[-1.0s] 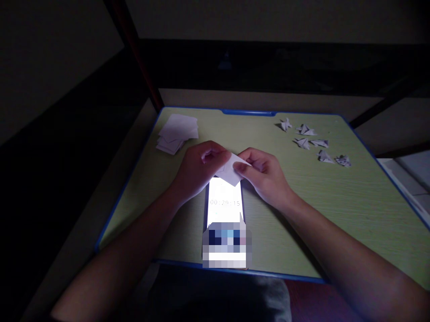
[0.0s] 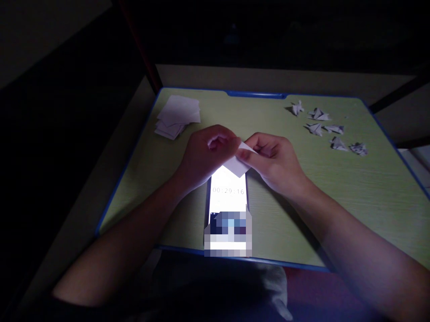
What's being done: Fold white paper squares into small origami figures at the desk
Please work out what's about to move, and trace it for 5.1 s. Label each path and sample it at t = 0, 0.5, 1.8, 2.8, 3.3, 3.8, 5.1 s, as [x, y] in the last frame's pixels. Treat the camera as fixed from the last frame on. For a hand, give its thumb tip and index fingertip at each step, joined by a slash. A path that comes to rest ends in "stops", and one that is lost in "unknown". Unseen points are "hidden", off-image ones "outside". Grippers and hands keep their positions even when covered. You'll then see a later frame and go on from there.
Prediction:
folded white origami paper: [238, 160] [237, 162] [242, 157] [241, 153] [240, 151] [243, 143] [252, 129]
left hand: [238, 142]/[234, 146] [236, 141]/[232, 148] [236, 140]/[232, 145] [233, 139]/[232, 144] [234, 141]/[230, 145] [234, 136]/[230, 140] [242, 149]/[236, 156]
right hand: [231, 153]/[245, 159] [229, 156]/[239, 161] [234, 151]/[243, 154] [233, 145]/[239, 149] [234, 144]/[239, 149] [234, 147]/[233, 146] [241, 142]/[252, 151]

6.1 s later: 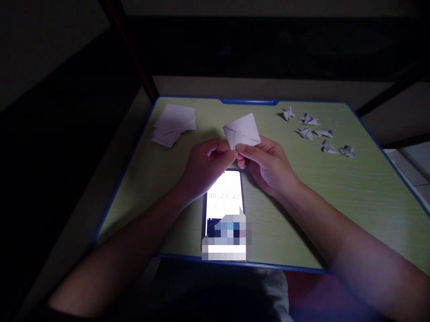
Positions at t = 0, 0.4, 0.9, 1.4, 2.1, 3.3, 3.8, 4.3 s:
folded white origami paper: [242, 133] [237, 133] [231, 135] [232, 141] [230, 149] [231, 158] stops
left hand: [235, 155]/[229, 163] [225, 150]/[223, 152] [223, 149]/[216, 151] [224, 144]/[217, 142] [227, 148]/[226, 140] [226, 154]/[233, 144] [227, 154]/[232, 146] [226, 151]/[228, 147]
right hand: [235, 148]/[239, 152] [231, 146]/[233, 154] [244, 138]/[242, 129] [240, 146]/[251, 125] [236, 154]/[229, 145] [235, 158]/[233, 158] [235, 158]/[237, 150] [232, 162]/[234, 155]

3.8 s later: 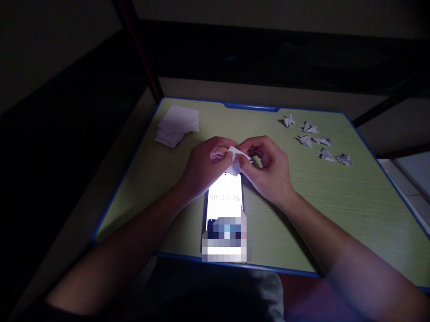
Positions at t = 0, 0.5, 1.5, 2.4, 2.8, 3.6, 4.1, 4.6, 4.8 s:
left hand: [230, 156]/[235, 149] [229, 154]/[231, 150] [233, 151]/[234, 159] [228, 151]/[233, 143] [227, 152]/[234, 144] [224, 153]/[234, 147] [236, 154]/[239, 147] [231, 159]/[238, 148] [237, 163]/[240, 146]
right hand: [237, 160]/[240, 153] [235, 164]/[237, 158] [235, 158]/[241, 149] [240, 155]/[236, 153] stops

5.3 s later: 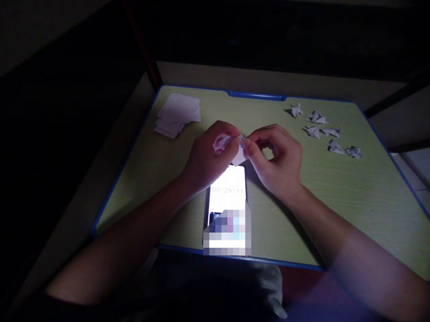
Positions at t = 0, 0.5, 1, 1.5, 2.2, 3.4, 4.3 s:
left hand: [236, 142]/[236, 141] [232, 137]/[232, 137] [228, 144]/[232, 131] [235, 148]/[239, 138] [237, 145]/[237, 144] stops
right hand: [245, 143]/[246, 148] [244, 142]/[246, 145] [248, 136]/[252, 138] [238, 145]/[244, 137] [246, 146]/[242, 146] [238, 142]/[243, 149] [230, 155]/[240, 160]

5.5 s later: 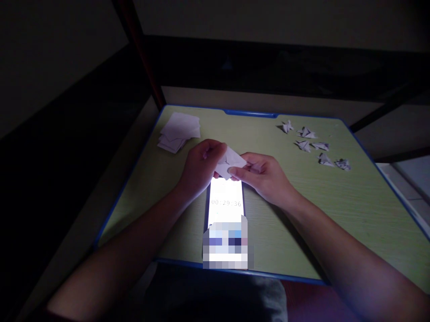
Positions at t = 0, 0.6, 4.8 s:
folded white origami paper: [230, 163] [239, 154] [239, 161]
left hand: [229, 148]/[223, 154] [233, 160]/[229, 166] unknown
right hand: [227, 175]/[228, 172] [242, 158]/[242, 160] [239, 154]/[240, 162]

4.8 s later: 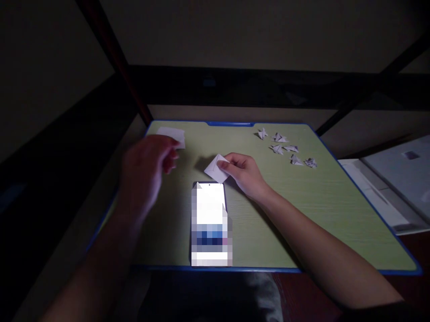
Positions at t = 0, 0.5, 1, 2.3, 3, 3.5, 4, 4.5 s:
right hand: [215, 163]/[219, 169] [209, 171]/[215, 176] [212, 170]/[217, 157] [220, 166]/[221, 168] [218, 165]/[223, 160] [218, 164]/[221, 160] [220, 164]/[223, 161] [216, 172]/[217, 164]

